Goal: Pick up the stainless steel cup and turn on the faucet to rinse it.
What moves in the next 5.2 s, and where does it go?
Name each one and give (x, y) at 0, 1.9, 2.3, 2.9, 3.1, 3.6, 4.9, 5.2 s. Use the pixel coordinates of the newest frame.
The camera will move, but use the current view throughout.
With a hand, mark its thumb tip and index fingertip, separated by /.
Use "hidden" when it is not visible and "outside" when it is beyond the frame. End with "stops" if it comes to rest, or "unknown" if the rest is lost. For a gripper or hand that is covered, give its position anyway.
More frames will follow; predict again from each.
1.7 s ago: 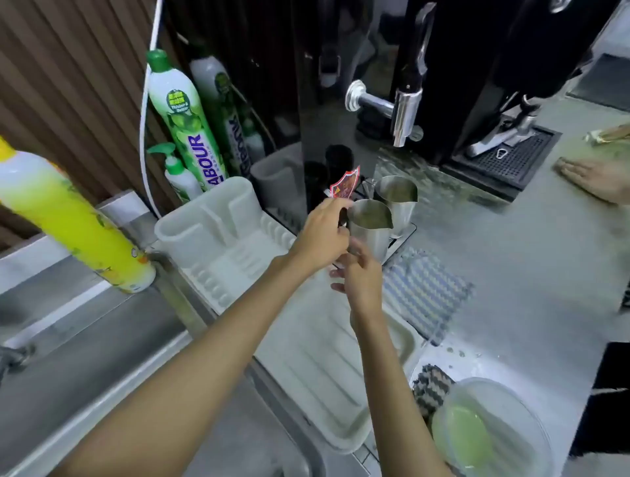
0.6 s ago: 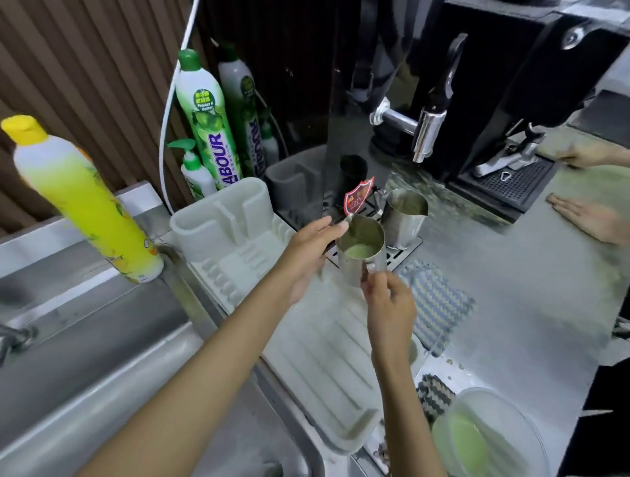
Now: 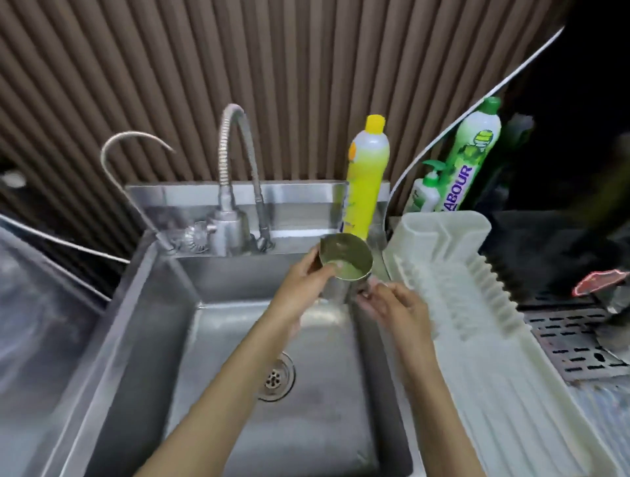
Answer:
stainless steel cup with handle: (345, 267) (281, 260) (273, 263) (241, 287) (246, 296) (234, 276) (254, 299) (244, 267)
right hand: (363, 280)/(366, 295) (303, 267)/(298, 276) (296, 270)/(292, 280) (272, 279)/(267, 290) (264, 274)/(272, 290) (262, 280)/(258, 287) (272, 271)/(282, 289) (270, 275)/(276, 282)

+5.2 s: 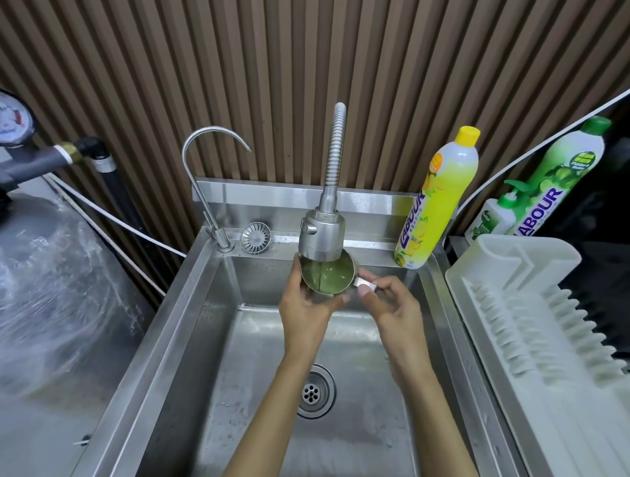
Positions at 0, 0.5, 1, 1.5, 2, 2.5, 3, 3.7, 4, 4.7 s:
stainless steel cup with handle: (327, 274) (317, 297) (327, 271) (329, 309) (330, 268) (323, 303) (326, 273) (338, 290) (319, 274) (338, 289)
left hand: (358, 299)/(318, 258) (349, 299)/(302, 257) (348, 293)/(305, 248) (360, 303)/(306, 270) (351, 289)/(308, 245) (356, 302)/(298, 273) (351, 290)/(305, 246) (359, 313)/(332, 281) (339, 294)/(293, 239) (356, 315)/(330, 274)
right hand: (357, 286)/(365, 295) (356, 281)/(351, 295) (354, 287)/(359, 294) (362, 280)/(367, 301) (356, 287)/(366, 292) (358, 287)/(359, 299) (353, 287)/(361, 292) (365, 287)/(374, 293) (344, 288)/(351, 292) (367, 290)/(373, 299)

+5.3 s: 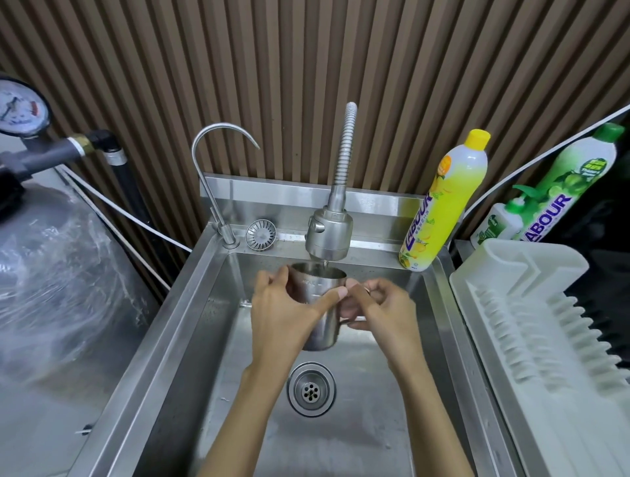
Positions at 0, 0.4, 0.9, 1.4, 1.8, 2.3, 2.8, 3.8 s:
stainless steel cup with handle: (318, 303) (338, 273) (311, 302) (339, 279) (311, 274) (353, 296) (313, 266) (311, 263)
left hand: (348, 289)/(307, 277) (361, 302)/(331, 257) (345, 291)/(297, 276) (362, 306)/(330, 261) (347, 286)/(285, 240) (365, 310)/(345, 282) (345, 278)/(292, 232) (338, 284)/(299, 231)
right hand: (347, 278)/(353, 295) (369, 280)/(379, 289) (341, 287)/(342, 299) (369, 290)/(380, 297) (341, 283)/(341, 287) (371, 281)/(386, 293) (344, 279)/(345, 284) (339, 279)/(341, 283)

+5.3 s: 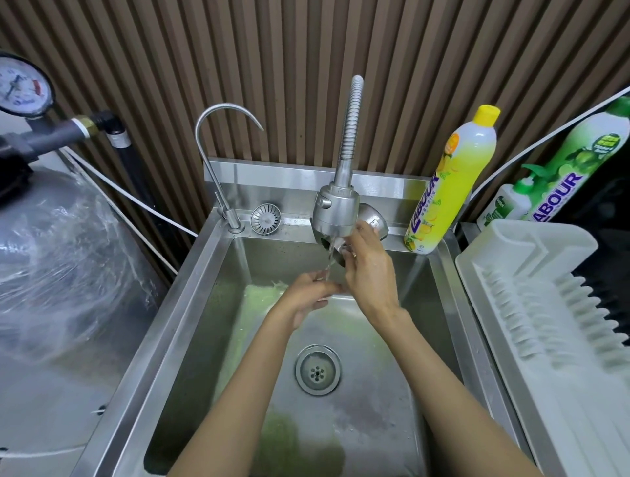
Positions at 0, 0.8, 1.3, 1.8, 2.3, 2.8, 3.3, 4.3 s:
stainless steel cup with handle: (360, 228) (333, 251) (337, 285) (338, 246) (335, 279) (336, 243) (337, 278) (335, 284)
left hand: (347, 291)/(339, 279) (354, 272)/(317, 213) (352, 274)/(335, 264) (362, 269)/(320, 215) (363, 264)/(329, 252) (354, 267)/(316, 213) (365, 272)/(330, 253) (358, 270)/(325, 259)
right hand: (353, 252)/(346, 247) (359, 262)/(364, 264) (359, 259)/(365, 275) (365, 260)/(367, 265) (370, 255)/(369, 266) (369, 252)/(363, 248) (372, 247)/(369, 259) (366, 253)/(366, 263)

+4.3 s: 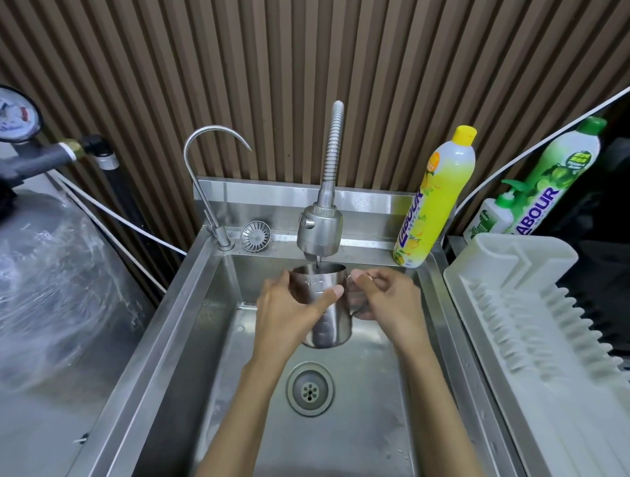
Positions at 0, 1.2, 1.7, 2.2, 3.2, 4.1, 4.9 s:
stainless steel cup with handle: (322, 303) (343, 283) (309, 278) (340, 273) (338, 277) (335, 294) (311, 289)
left hand: (345, 288)/(313, 277) (350, 301)/(335, 272) (337, 285)/(296, 242) (354, 298)/(335, 261) (349, 295)/(333, 266) (346, 295)/(329, 277) (342, 280)/(295, 257)
right hand: (353, 271)/(353, 281) (360, 266)/(371, 277) (344, 271)/(342, 278) (360, 263)/(368, 271) (361, 260)/(371, 271) (353, 262)/(365, 274) (343, 271)/(344, 282)

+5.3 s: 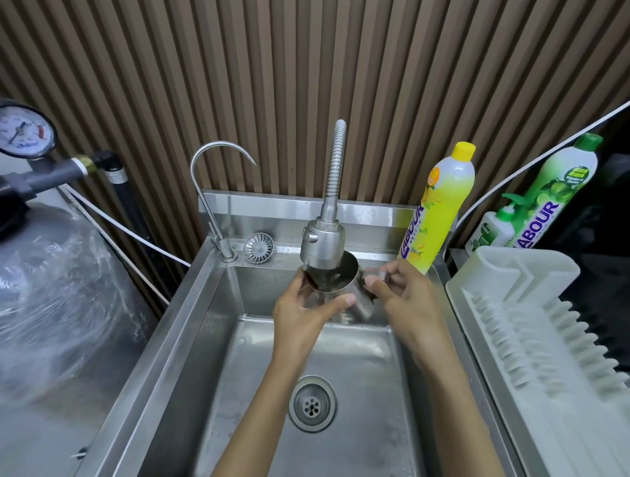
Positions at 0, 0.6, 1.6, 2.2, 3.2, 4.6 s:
stainless steel cup with handle: (338, 284) (311, 299) (303, 289) (332, 279) (344, 282) (322, 272)
left hand: (355, 303)/(332, 269) (344, 290)/(300, 267) (336, 285)/(294, 250) (346, 298)/(326, 260) (354, 309)/(337, 272) (347, 288)/(308, 236)
right hand: (367, 274)/(377, 283) (343, 282)/(344, 294) (336, 280)/(336, 289) (361, 274)/(373, 280) (368, 274)/(380, 280) (353, 267)/(357, 274)

